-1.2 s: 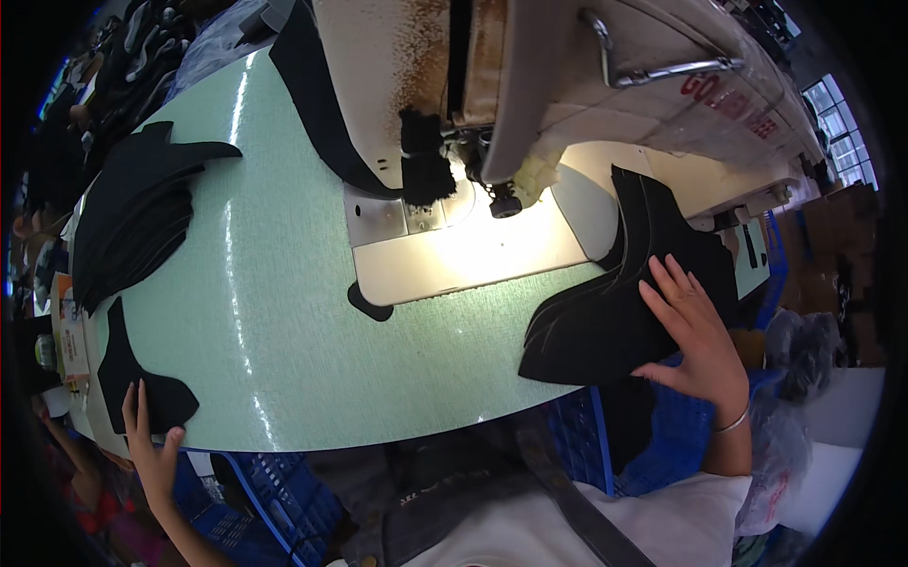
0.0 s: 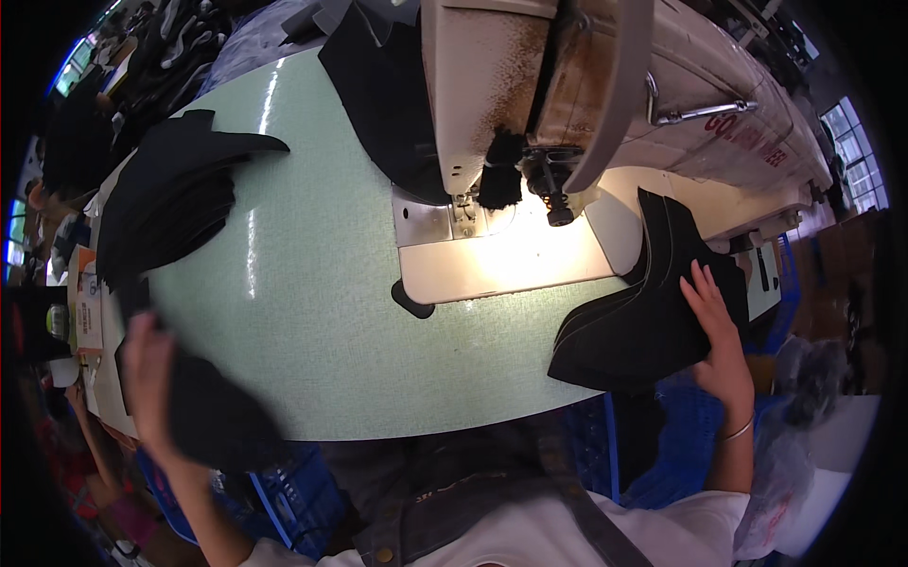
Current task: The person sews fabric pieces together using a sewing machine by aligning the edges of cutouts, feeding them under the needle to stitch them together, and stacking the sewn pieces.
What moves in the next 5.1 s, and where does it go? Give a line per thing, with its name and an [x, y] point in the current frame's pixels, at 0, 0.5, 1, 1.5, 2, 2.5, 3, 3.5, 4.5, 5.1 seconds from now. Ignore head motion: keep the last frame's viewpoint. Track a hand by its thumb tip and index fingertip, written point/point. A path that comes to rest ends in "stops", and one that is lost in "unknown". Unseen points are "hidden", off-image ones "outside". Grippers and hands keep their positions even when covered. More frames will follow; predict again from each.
black fabric cutout with gray backing: [201, 397] [323, 297] [415, 288] [425, 317] [428, 309] [433, 311] [431, 302] [427, 293] [401, 258] [395, 238]
black fabric cutout with gray backing: [655, 312] [537, 323] [545, 318] [528, 319] [519, 318] [523, 314] [520, 304] [517, 299] [505, 258] [509, 244]
left hand: [191, 386]/[163, 334] [322, 355]/[341, 322] [436, 321]/[446, 301] [441, 349]/[461, 281] [451, 345]/[465, 275] [456, 342]/[473, 276] [454, 332]/[473, 267] [447, 342]/[472, 255] [422, 317]/[461, 248] [408, 314]/[466, 265]
right hand: [699, 346]/[686, 281] [555, 316]/[531, 293] [542, 309]/[530, 288] [533, 319]/[507, 272] [534, 327]/[504, 277] [538, 320]/[505, 276] [534, 315]/[500, 267] [530, 302]/[496, 258] [515, 277]/[496, 262] [545, 301]/[500, 264]

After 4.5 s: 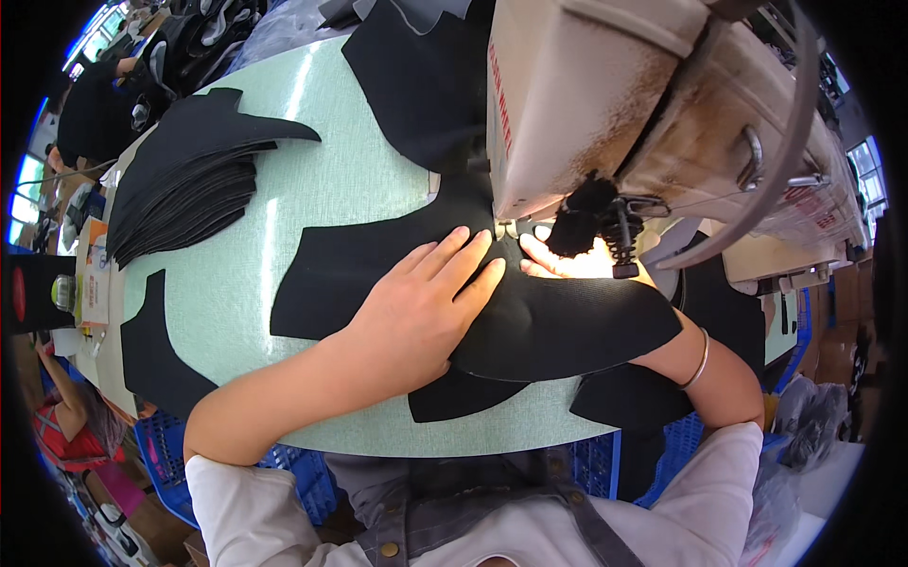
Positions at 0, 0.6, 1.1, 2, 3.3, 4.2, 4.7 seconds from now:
black fabric cutout with gray backing: [433, 272] [428, 251] [431, 223] [424, 194] [433, 158] [439, 134] [437, 129]
black fabric cutout with gray backing: [539, 281] [546, 268] [543, 260] [532, 249] [523, 235] stops
left hand: [447, 334]/[497, 268] [433, 330]/[500, 286] [436, 336]/[508, 274] [441, 310]/[488, 277] [456, 297]/[496, 268] [458, 273]/[479, 255] [445, 266]/[476, 251]
right hand: [548, 302]/[530, 285] [576, 331]/[535, 288] [577, 315]/[541, 262] [565, 305]/[535, 270] [557, 314]/[527, 278] [565, 265]/[525, 242] [564, 258]/[530, 235]

